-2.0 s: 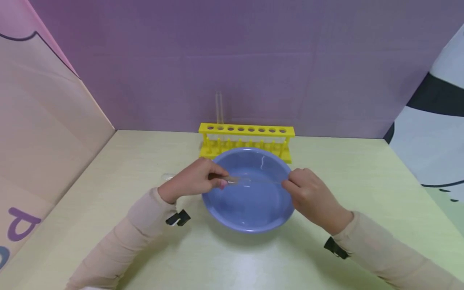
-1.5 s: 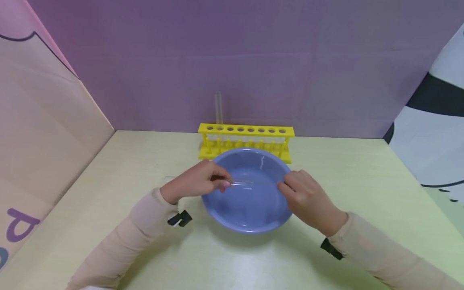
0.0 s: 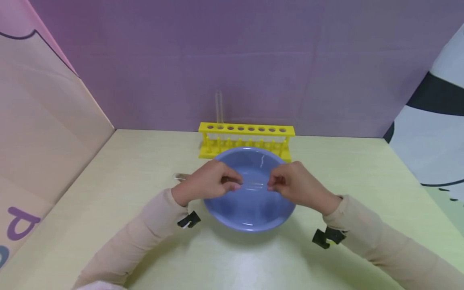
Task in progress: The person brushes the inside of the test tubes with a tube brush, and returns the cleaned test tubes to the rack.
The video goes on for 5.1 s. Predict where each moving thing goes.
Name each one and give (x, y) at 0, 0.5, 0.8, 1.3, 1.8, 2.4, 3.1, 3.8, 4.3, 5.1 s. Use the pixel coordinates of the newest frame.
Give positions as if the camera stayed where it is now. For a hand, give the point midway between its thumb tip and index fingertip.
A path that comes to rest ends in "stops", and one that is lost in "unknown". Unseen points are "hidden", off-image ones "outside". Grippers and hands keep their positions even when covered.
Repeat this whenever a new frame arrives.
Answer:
wire-handled tube brush: (228, 182) (228, 181) (229, 180) (231, 179) (233, 177) (239, 179) (245, 179) (250, 179) (253, 180) (257, 181)
right hand: (271, 190) (270, 190) (270, 189) (276, 187) (284, 183) (292, 182) (298, 181) (306, 182) (307, 182) (310, 184)

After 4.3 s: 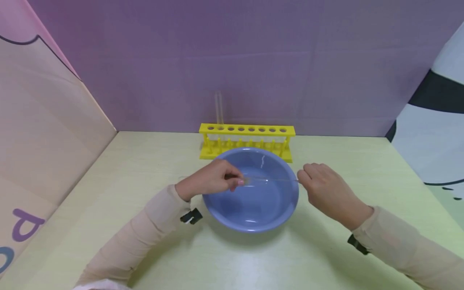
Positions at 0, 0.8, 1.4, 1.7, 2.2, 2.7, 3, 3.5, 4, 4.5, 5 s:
clear glass test tube: (223, 180) (220, 180) (217, 181) (216, 181) (215, 180) (216, 179) (217, 178) (218, 178) (216, 178) (213, 177) (212, 177)
wire-handled tube brush: (253, 180) (257, 182) (260, 183) (261, 185) (261, 183) (262, 179) (264, 176) (266, 176) (267, 177) (271, 179) (274, 180)
left hand: (244, 186) (240, 186) (237, 187) (235, 187) (235, 185) (237, 185) (239, 181) (238, 181) (235, 181) stops
right hand: (307, 182) (310, 184) (313, 186) (313, 192) (315, 189) (315, 180) (320, 176) (320, 176) (320, 178) (319, 184) (324, 187)

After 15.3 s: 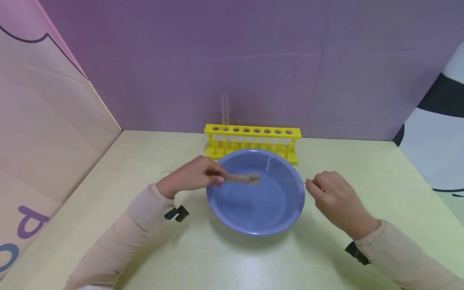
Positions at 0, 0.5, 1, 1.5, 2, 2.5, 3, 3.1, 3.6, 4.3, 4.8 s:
wire-handled tube brush: (262, 180) (259, 179) (257, 178) (255, 180) (254, 180) (251, 180) (246, 180) (246, 180) (242, 179) (237, 178) (232, 177)
right hand: (314, 182) (309, 186) (306, 185) (303, 187) (302, 187) (299, 188) (292, 188) (292, 188) (287, 188) (286, 182) (284, 181)

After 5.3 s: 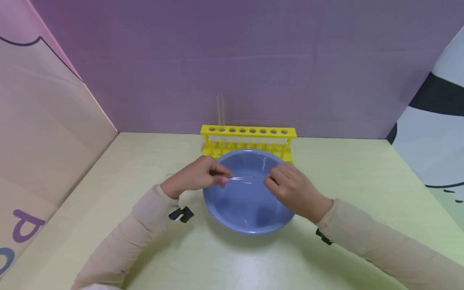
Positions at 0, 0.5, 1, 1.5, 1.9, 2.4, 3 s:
left hand: (229, 179) (231, 180) (233, 181) (235, 182) stops
right hand: (271, 180) (268, 182) (262, 186) (262, 190) stops

